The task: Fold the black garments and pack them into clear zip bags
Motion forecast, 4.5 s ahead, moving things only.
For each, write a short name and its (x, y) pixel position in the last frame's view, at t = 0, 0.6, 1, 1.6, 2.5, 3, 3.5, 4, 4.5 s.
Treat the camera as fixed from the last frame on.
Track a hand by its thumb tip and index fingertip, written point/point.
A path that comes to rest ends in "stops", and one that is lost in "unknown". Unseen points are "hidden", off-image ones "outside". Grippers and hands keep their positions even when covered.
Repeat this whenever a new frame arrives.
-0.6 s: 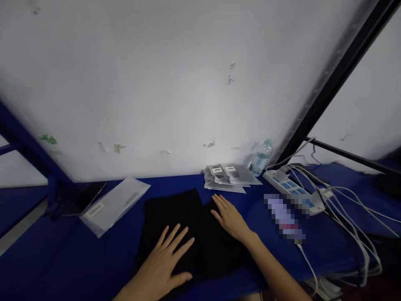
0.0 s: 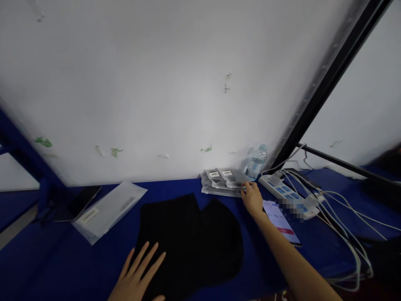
clear zip bag with label: (237, 178) (188, 207) (178, 223) (180, 228) (183, 235) (170, 221) (141, 217) (110, 211) (110, 211)
black garment: hidden hidden hidden hidden hidden (176, 256) (186, 253) (180, 251) (182, 251)
left hand: (160, 287)/(168, 253) (155, 243)/(154, 219) (153, 247)/(160, 246) (151, 250)/(159, 247) (161, 264)/(165, 258) (142, 211)/(147, 208) unknown
right hand: (243, 188)/(241, 185) (203, 211)/(199, 205) (168, 248)/(160, 238) (214, 220)/(208, 216) (195, 244)/(182, 233) (193, 260)/(176, 247) (158, 300)/(164, 263) (192, 213)/(192, 208) (205, 209)/(203, 208)

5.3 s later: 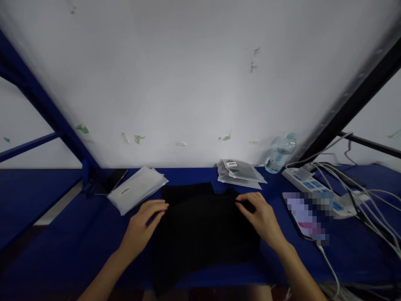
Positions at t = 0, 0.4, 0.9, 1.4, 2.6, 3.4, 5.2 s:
clear zip bag with label: (241, 171) (241, 171) (241, 171) (241, 171) (207, 191) (196, 211) (201, 215)
left hand: (163, 214)/(169, 210) (168, 290)/(180, 289) (178, 219)/(183, 211) (188, 215)/(192, 197) (185, 218)/(184, 199) (167, 227)/(177, 222) (176, 215)/(178, 218)
right hand: (238, 202)/(237, 201) (256, 241)/(248, 241) (215, 196)/(205, 185) (233, 196)/(226, 189) (221, 195)/(217, 190) (226, 210)/(220, 205) (216, 241)/(204, 225)

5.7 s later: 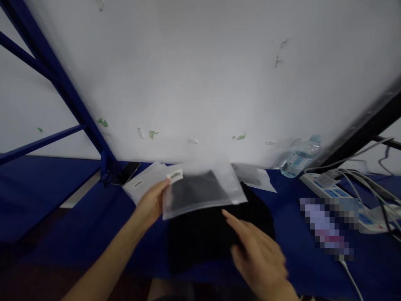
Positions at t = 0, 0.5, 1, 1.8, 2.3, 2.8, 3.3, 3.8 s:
clear zip bag with label: (203, 189) (150, 176) (148, 181) stops
black garment: (210, 227) (213, 220) (214, 220) (222, 218) (223, 224) (221, 225) (218, 230) (218, 230)
left hand: (170, 182)/(175, 182) (133, 177)/(136, 173) (174, 201)/(170, 194) (173, 199)/(174, 194) (169, 227)/(172, 223) (177, 260)/(193, 254) (169, 207)/(176, 197) (188, 195)/(192, 185)
right hand: (238, 237)/(228, 216) (203, 227)/(197, 222) (202, 216)/(198, 207) (257, 189)/(256, 188) (264, 207)/(260, 202) (261, 237)/(255, 231) (233, 207)/(228, 195) (234, 199)/(234, 204)

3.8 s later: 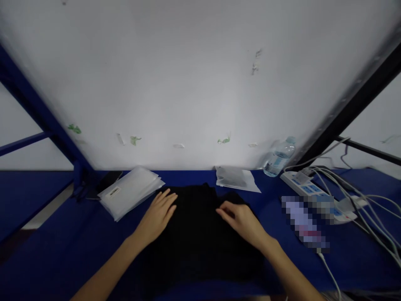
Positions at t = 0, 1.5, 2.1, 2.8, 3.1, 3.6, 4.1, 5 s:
clear zip bag: (237, 178) (235, 175) (194, 209) (189, 223) (195, 222) (194, 222) (195, 225) (190, 231)
left hand: (174, 204)/(178, 192) (187, 232)/(191, 209) (172, 214)/(173, 203) (163, 229)/(169, 229) (165, 232)/(170, 233) (167, 234)/(173, 235) (169, 239)/(175, 239) (163, 211)/(173, 222)
right hand: (220, 205)/(220, 210) (243, 181)/(240, 183) (214, 194)/(210, 193) (216, 213)/(210, 209) (228, 211)/(221, 207) (215, 228)/(203, 221) (213, 238)/(200, 229) (213, 256)/(190, 242)

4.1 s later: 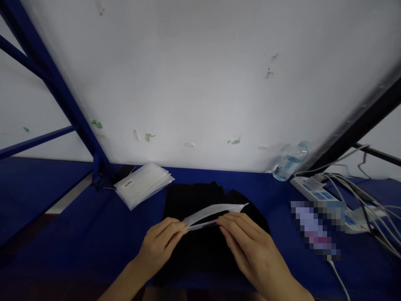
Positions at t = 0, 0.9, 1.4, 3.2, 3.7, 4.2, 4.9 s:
clear zip bag: (210, 215) (203, 221) (145, 183) stops
black garment: hidden (203, 246) (211, 232) (214, 235) (210, 236) (213, 228) (213, 228)
left hand: (183, 228)/(188, 228) (176, 203)/(184, 214) unknown
right hand: (226, 229)/(213, 220) (224, 247)/(202, 232) (197, 262)/(195, 234) (268, 219)/(264, 214) (245, 217)/(241, 208) (235, 191)/(233, 188) (211, 207)/(199, 201)

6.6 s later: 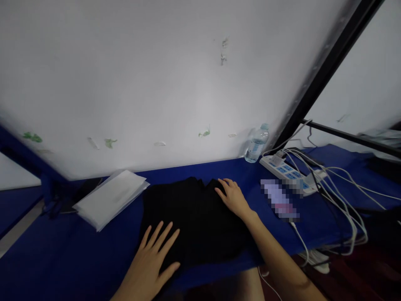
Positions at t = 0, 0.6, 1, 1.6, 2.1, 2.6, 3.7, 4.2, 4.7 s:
black garment: (193, 224) (193, 224) (193, 224) (193, 224) (193, 224) (193, 224) (183, 226) (190, 228) (190, 228)
left hand: (175, 260)/(179, 230) (155, 277)/(169, 257) (151, 283)/(158, 263) (173, 218)/(172, 199) unknown
right hand: (218, 187)/(217, 179) (239, 239)/(232, 230) (238, 244)/(235, 243) (211, 203)/(224, 190) (214, 203)/(225, 188) (213, 204)/(225, 190) (198, 182)/(196, 181) (212, 184)/(211, 175) (226, 206)/(221, 205)

